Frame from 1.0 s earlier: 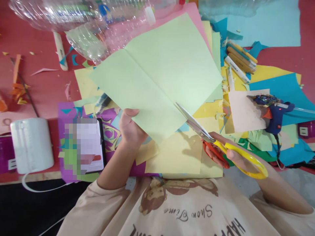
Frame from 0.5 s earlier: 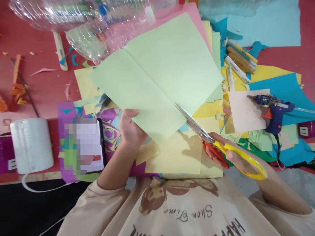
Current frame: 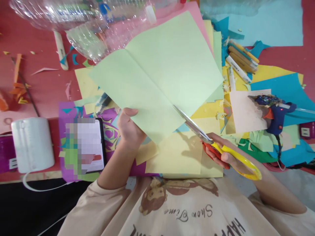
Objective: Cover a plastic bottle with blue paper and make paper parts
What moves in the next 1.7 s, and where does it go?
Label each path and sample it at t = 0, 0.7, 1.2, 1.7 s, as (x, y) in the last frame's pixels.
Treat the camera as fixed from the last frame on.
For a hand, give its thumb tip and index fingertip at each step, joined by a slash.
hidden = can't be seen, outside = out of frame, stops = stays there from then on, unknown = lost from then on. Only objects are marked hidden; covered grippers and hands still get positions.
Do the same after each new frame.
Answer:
left hand: (137, 110)/(140, 97) (141, 112)/(144, 102) (145, 114)/(150, 103) (148, 118)/(152, 104)
right hand: (219, 155)/(203, 147) (212, 153)/(206, 145) unknown

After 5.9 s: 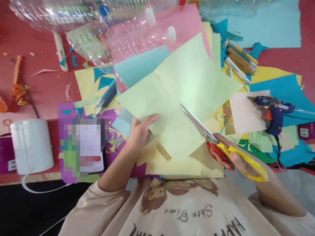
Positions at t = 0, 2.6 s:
scissors with red and yellow handles: (219, 144) (213, 140)
large light green paper sheet: (187, 88) (197, 91)
left hand: (160, 114)/(156, 111) (167, 123)/(166, 111)
right hand: (230, 155)/(210, 149) (216, 148)/(199, 140)

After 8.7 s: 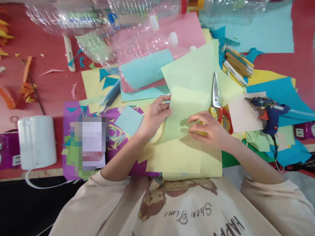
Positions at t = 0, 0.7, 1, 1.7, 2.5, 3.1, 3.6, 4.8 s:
small light green paper rectangle: (187, 113) (181, 110) (184, 115) (183, 117) (183, 117) (183, 117) (184, 117) (180, 129)
left hand: (175, 109)/(174, 99) (173, 105)/(166, 97) (178, 113)/(172, 96) (176, 109)/(177, 104) (176, 108)/(178, 103) (176, 108)/(178, 104) (176, 108)/(178, 102) (178, 114)/(182, 114)
right hand: (190, 133)/(191, 135) (194, 105)/(201, 94) (194, 103)/(198, 98) (193, 107)/(194, 103) (194, 106)/(194, 104) (194, 106)/(194, 104) (193, 105)/(194, 104) (187, 118)/(187, 120)

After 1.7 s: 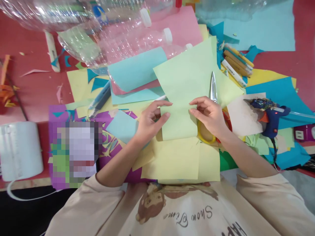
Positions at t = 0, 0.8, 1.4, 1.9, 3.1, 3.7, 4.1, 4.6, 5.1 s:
small light green paper rectangle: (179, 122) (179, 121) (179, 122) (180, 122) (176, 134) (181, 113) (175, 108) (180, 101) (181, 101)
left hand: (172, 113)/(172, 107) (172, 113)/(173, 106) (171, 112)/(173, 107) (172, 112)/(173, 105) (173, 119)/(178, 118) (174, 120)/(170, 99) (159, 103)/(146, 90) (162, 104)/(156, 97) (160, 107)/(157, 106)
right hand: (189, 111)/(190, 107) (190, 110)/(191, 107) (190, 109)/(191, 107) (190, 109)/(191, 107) (183, 122)/(184, 124) (198, 104)/(199, 109) (193, 110)/(198, 115) (198, 103)/(202, 109) (198, 103)/(203, 109)

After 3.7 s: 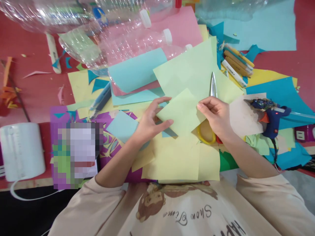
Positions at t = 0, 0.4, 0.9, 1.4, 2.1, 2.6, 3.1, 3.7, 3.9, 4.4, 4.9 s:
small light green paper rectangle: (181, 113) (175, 109) (180, 102) (181, 102) (180, 102) (180, 103) (182, 100) (185, 98) (187, 97) (194, 106) (192, 106)
white marker with black cap: (159, 100) (159, 100) (159, 100) (159, 100) (159, 100) (159, 100) (159, 100) (159, 100) (159, 100) (157, 101) (132, 94)
left hand: (175, 121)/(170, 100) (160, 104)/(146, 91) (162, 105)/(156, 98) (160, 108)/(158, 107) (162, 109)/(160, 95) (161, 111)/(153, 89) (166, 106)/(160, 111) (170, 112)/(163, 110) (171, 114)/(165, 109) (157, 106)/(164, 105) (132, 102)/(134, 86)
right hand: (198, 105)/(200, 110) (193, 110)/(198, 115) (199, 104)/(202, 110) (198, 104)/(203, 110) (199, 104)/(203, 109) (199, 104)/(203, 109) (200, 102)/(204, 108) (204, 100)/(207, 105) (206, 99)/(209, 105) (212, 102)/(215, 107) (210, 103)/(214, 108)

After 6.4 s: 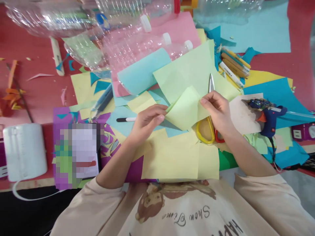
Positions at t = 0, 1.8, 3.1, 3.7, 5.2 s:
scissors with red and yellow handles: (211, 111) (225, 112) (229, 137) (225, 135) (225, 136)
small light green paper rectangle: (187, 109) (168, 107) (172, 121) (175, 124) (177, 125)
left hand: (165, 116)/(166, 121) (159, 113)/(162, 105) (162, 129)/(167, 117) (164, 132)/(169, 120) (165, 132)/(170, 119)
right hand: (200, 100)/(205, 106) (228, 126)/(214, 116) (222, 146)/(220, 129) (216, 144)/(214, 131) (218, 144)/(214, 130)

